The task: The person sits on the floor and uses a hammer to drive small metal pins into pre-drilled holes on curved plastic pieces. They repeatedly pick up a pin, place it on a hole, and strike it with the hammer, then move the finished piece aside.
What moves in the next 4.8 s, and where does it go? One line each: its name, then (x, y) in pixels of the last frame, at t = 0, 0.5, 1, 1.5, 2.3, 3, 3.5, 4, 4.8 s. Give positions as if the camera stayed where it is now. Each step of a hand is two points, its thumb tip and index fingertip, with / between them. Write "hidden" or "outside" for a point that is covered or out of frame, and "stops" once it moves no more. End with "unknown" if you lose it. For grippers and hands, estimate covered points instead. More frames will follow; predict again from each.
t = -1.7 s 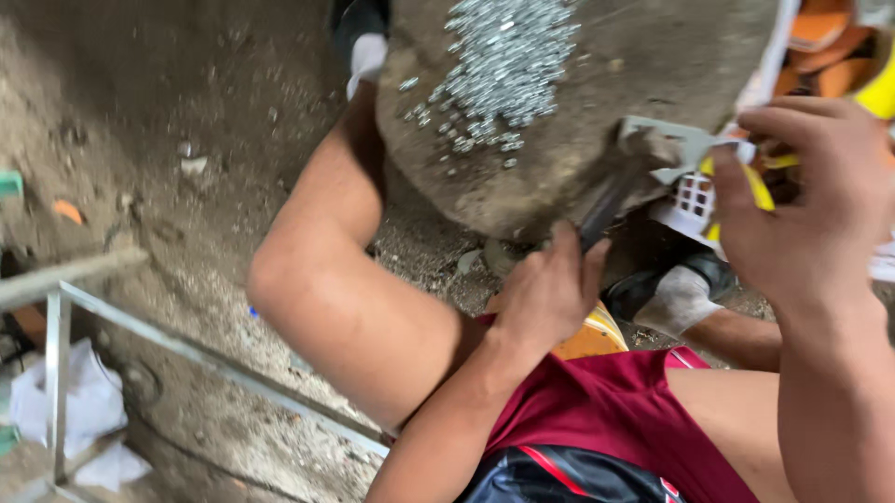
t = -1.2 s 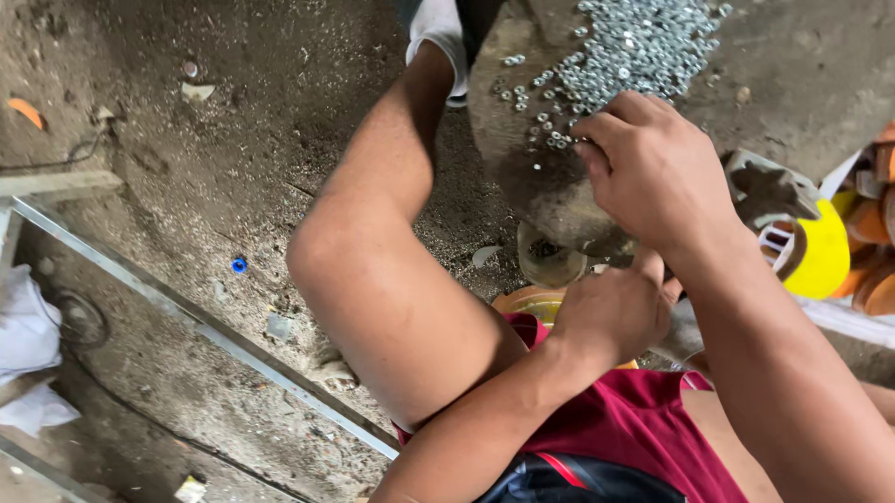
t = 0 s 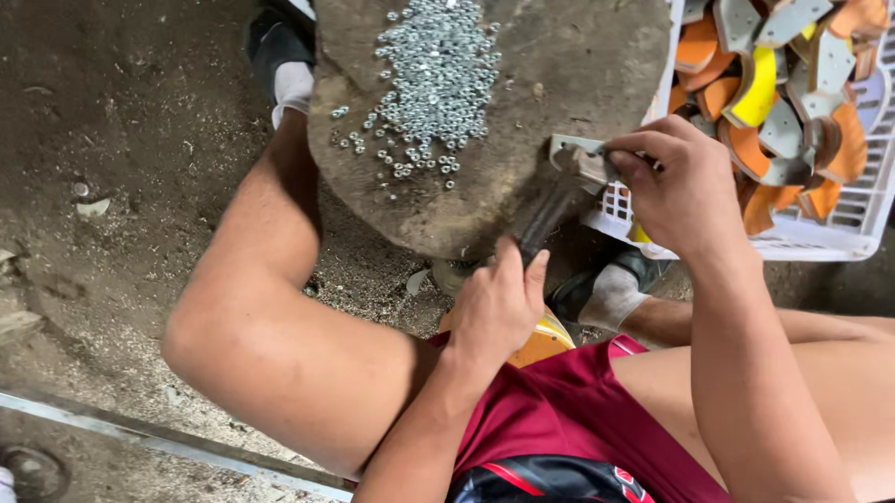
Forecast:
claw hammer with dark handle: (545, 214) (539, 214) (550, 203) (556, 201) (403, 420) (543, 209) (560, 226) (605, 182) (549, 212)
curved yellow and grey plastic piece: (613, 162) (613, 161) (613, 167) (611, 165) (609, 168) (611, 163) (665, 176) (665, 176) (610, 163)
left hand: (544, 253)/(519, 253) (538, 256)/(516, 256) (537, 266)/(514, 269) (547, 255)/(522, 239) (554, 353)/(538, 315) (539, 252)/(514, 264) (561, 257)/(529, 241) (572, 286)/(561, 284) (544, 251)/(517, 248)
right hand: (623, 161)/(617, 147) (612, 165)/(613, 145) (625, 170)/(635, 169) (624, 166)/(633, 164) (622, 171)/(631, 170) (635, 179)/(648, 171) (433, 134)/(416, 113) (350, 135)/(348, 125) (613, 190)/(612, 173)

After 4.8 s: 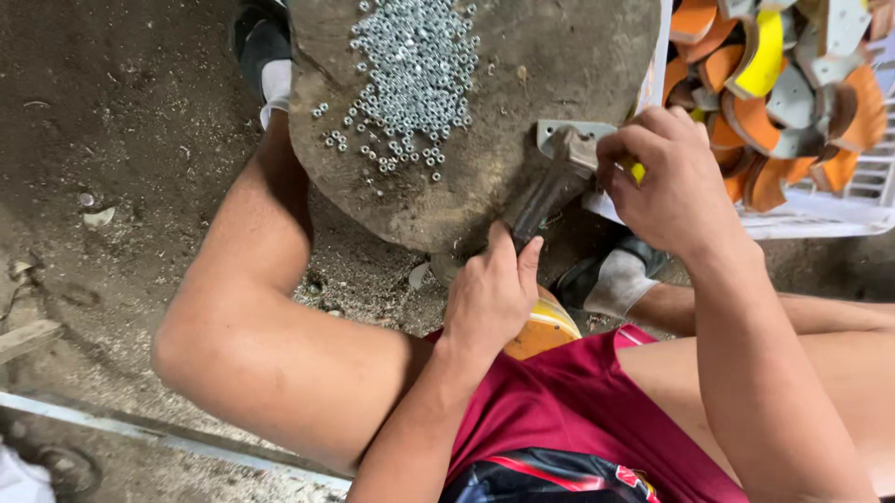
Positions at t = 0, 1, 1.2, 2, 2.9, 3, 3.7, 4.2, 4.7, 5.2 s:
claw hammer with dark handle: (541, 200) (530, 196) (540, 201) (531, 314) (546, 202) (555, 201) (593, 165) (557, 210) (552, 217) (548, 217)
curved yellow and grey plastic piece: (604, 145) (606, 146) (602, 147) (599, 150) (603, 174) (603, 174) (603, 174) (603, 174) (603, 174) (609, 152)
left hand: (538, 241)/(511, 238) (529, 240)/(505, 233) (536, 259)/(515, 265) (594, 294)/(571, 268) (541, 245)/(509, 253) (545, 243)/(511, 239) (539, 267)/(522, 238) (536, 253)/(511, 257) (530, 261)/(503, 249) (531, 256)/(503, 256)
right hand: (607, 174)/(605, 156) (614, 151)/(628, 131) (611, 157)/(615, 155) (605, 155)/(614, 146) (621, 96)/(636, 69) (521, 98)/(518, 72) (353, 129)/(341, 121) (564, 110)/(559, 85) (567, 134)/(562, 112) (607, 117)/(639, 101)

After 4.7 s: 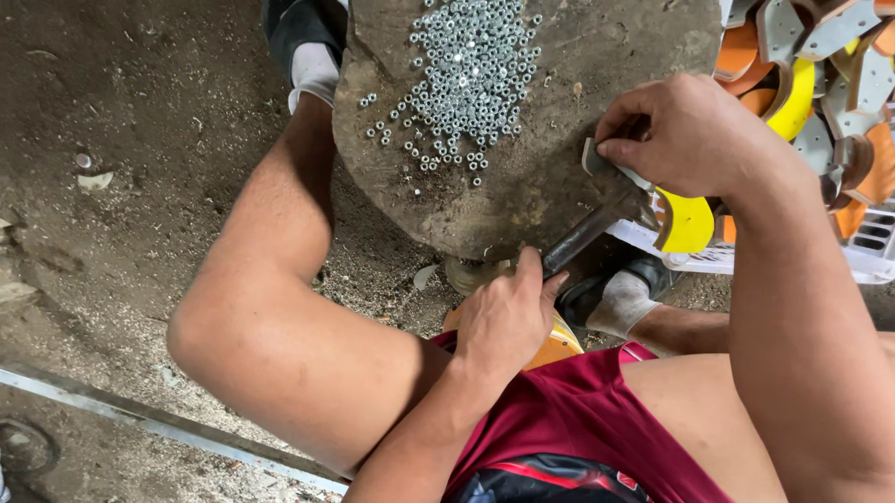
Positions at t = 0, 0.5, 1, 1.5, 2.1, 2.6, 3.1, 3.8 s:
claw hammer with dark handle: (583, 235) (579, 234) (576, 213) (630, 270) (596, 273) (591, 209) (577, 205) (451, 213)
curved yellow and grey plastic piece: (663, 200) (665, 178) (687, 190) (704, 185) (700, 186) (706, 186) (709, 186) (752, 80)
small silver nut: (634, 161) (636, 160) (643, 177) (648, 174) (654, 171) (656, 171) (658, 171) hidden
left hand: (557, 276)/(529, 261) (558, 271)/(527, 268) (568, 271)/(537, 274) (647, 337)/(632, 305) (635, 285)/(622, 257) (592, 242)/(558, 217) (579, 240)/(549, 215) (490, 280)/(467, 292)
right hand: (610, 155)/(606, 132) (653, 143)/(684, 131) (645, 187)/(674, 199) (652, 183)/(684, 194) (654, 182)/(686, 191) (655, 180)/(688, 190) (657, 179)/(686, 190) (713, 132)/(725, 92)

